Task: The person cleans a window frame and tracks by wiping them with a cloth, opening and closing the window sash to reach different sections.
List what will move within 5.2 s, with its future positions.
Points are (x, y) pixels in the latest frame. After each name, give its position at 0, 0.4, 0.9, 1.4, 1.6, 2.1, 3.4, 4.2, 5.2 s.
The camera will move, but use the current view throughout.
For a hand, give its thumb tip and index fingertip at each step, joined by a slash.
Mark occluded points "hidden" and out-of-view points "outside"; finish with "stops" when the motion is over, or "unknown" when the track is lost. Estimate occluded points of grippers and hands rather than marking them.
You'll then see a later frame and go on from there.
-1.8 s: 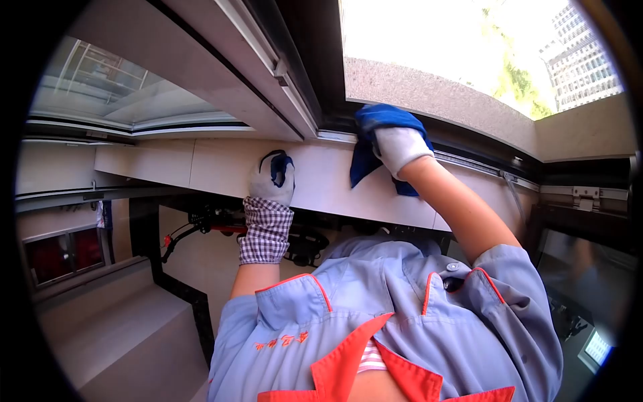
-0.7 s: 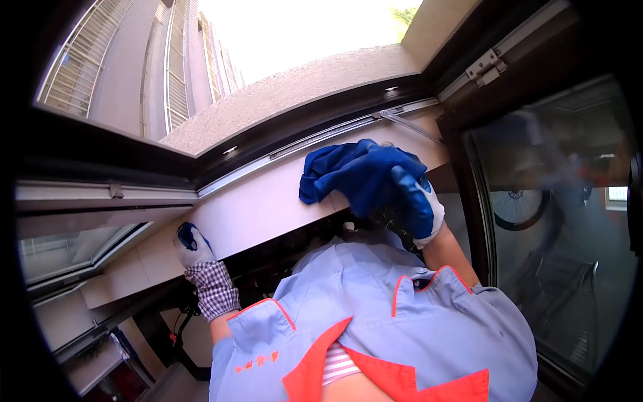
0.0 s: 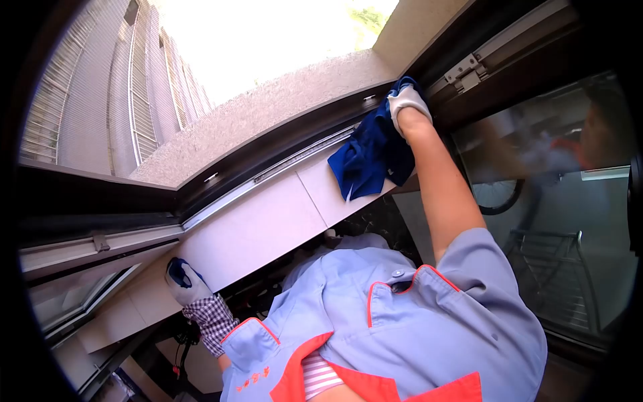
blue cleaning cloth: (374, 153) (380, 151) (382, 149) (372, 151) (368, 155) (295, 174) (348, 158) (363, 154) (300, 163)
right hand: (390, 93)/(401, 92) (388, 101)/(400, 103) (386, 92)/(399, 104) (368, 107)/(371, 113) (356, 124)/(362, 125) (279, 158)/(258, 153) (392, 96)/(398, 96) (391, 104)/(399, 103) (236, 183)/(244, 177)

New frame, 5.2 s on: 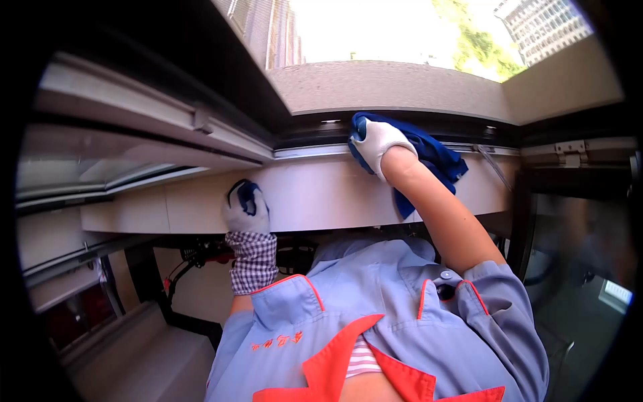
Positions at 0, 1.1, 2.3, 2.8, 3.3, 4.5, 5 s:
blue cleaning cloth: (424, 153) (360, 185) (389, 175) (388, 171) (381, 174) (417, 179) (401, 176)
left hand: (256, 190)/(243, 186) (256, 190)/(244, 184) (255, 191)/(241, 186) (257, 190)/(244, 184) (259, 194)/(248, 186) (340, 200)/(331, 183) (352, 195)/(331, 174)
right hand: (357, 139)/(363, 138) (344, 146)/(339, 140) (397, 136)/(401, 141) (407, 130)/(420, 130) (396, 126)/(403, 128) (484, 187)/(476, 192) (412, 199)/(412, 185)

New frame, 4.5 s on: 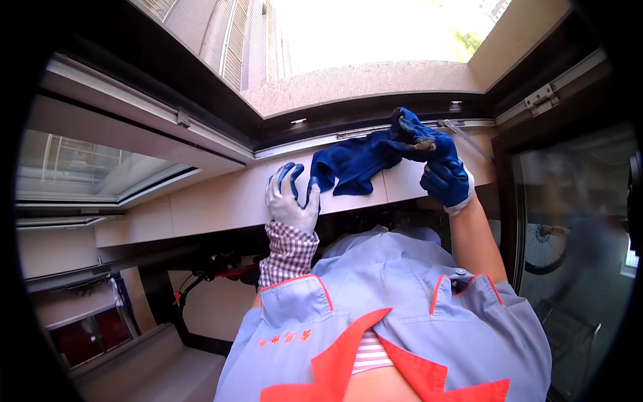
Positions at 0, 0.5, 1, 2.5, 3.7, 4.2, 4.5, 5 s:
blue cleaning cloth: (374, 154) (363, 155) (373, 149) (387, 154) (388, 153) (408, 166) (436, 153) (442, 155)
left hand: (310, 184)/(298, 169) (322, 180)/(301, 164) (362, 170)/(348, 152) (324, 168)/(310, 163) (351, 133)/(380, 138) (361, 149)/(371, 151) (318, 173)/(327, 169) (293, 196)/(286, 186)
right hand: (444, 150)/(435, 156) (375, 175)/(377, 164) (412, 169)/(412, 149) (360, 189)/(349, 165) (412, 149)/(395, 143) (458, 168)/(440, 169) (516, 146)/(495, 133) (472, 109)/(483, 107)

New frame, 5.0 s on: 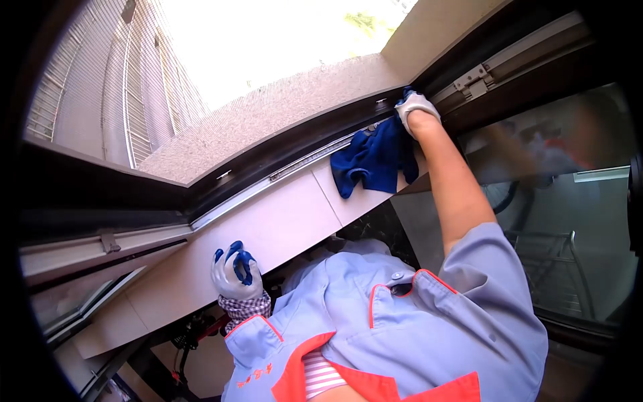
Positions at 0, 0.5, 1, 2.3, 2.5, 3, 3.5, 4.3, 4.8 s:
blue cleaning cloth: (376, 157) (381, 158) (372, 163) (337, 162) (314, 161) (337, 160) (269, 174) (327, 168) (335, 188)
left hand: (248, 259)/(237, 252) (247, 257)/(235, 250) (247, 255)/(237, 249) (247, 254)/(236, 248) (248, 254)/(236, 249) (196, 268)/(187, 267) stops
right hand: (397, 103)/(407, 96) (404, 106)/(407, 96) (378, 119)/(377, 103) (274, 180)/(277, 154) (312, 160)/(310, 139) (275, 180)/(275, 153) (252, 160)/(247, 154) (365, 134)/(334, 133) (361, 177)/(350, 179)

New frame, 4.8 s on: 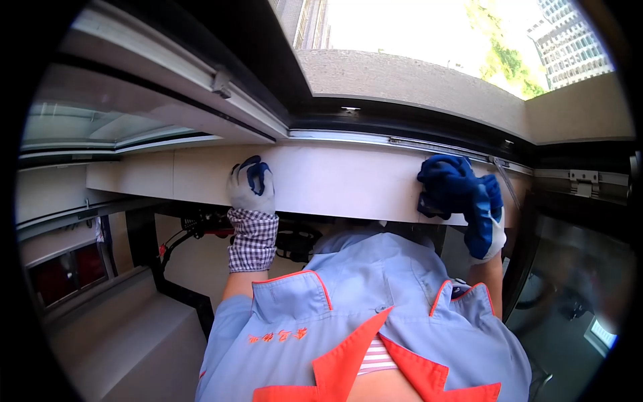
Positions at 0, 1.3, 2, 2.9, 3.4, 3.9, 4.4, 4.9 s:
blue cleaning cloth: (450, 185) (380, 167) (369, 168) (353, 169) (373, 167) (411, 175) (414, 193) (387, 132)
right hand: (477, 191)/(466, 187) (366, 134)/(373, 128) (352, 136)/(356, 125) (312, 135)/(328, 127) (367, 140)/(374, 131) (467, 161)/(445, 146) (460, 199)/(445, 187) (352, 138)/(356, 129)

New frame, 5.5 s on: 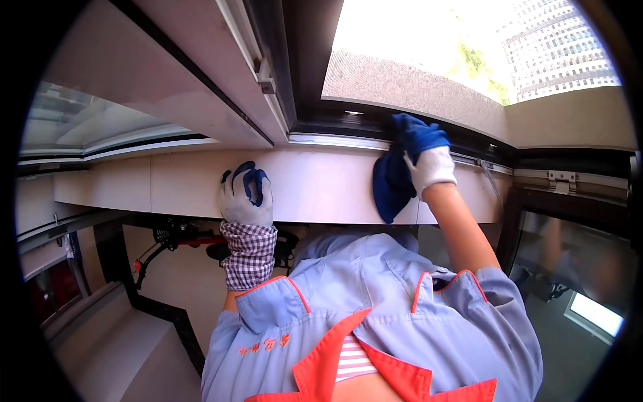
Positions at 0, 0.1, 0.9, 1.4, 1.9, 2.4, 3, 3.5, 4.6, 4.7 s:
blue cleaning cloth: (402, 163) (401, 164) (393, 138) (428, 144) (466, 192) (488, 219) (491, 225) (439, 155) (453, 153) (454, 170)
right hand: (405, 147)/(399, 126) (407, 148)/(403, 127) (383, 132)/(379, 135) (415, 145)/(416, 141) (493, 191)/(496, 163) (516, 221)/(520, 204) (521, 236)/(505, 227) (412, 161)/(417, 147) (432, 143)/(434, 137) (459, 142)/(456, 132)

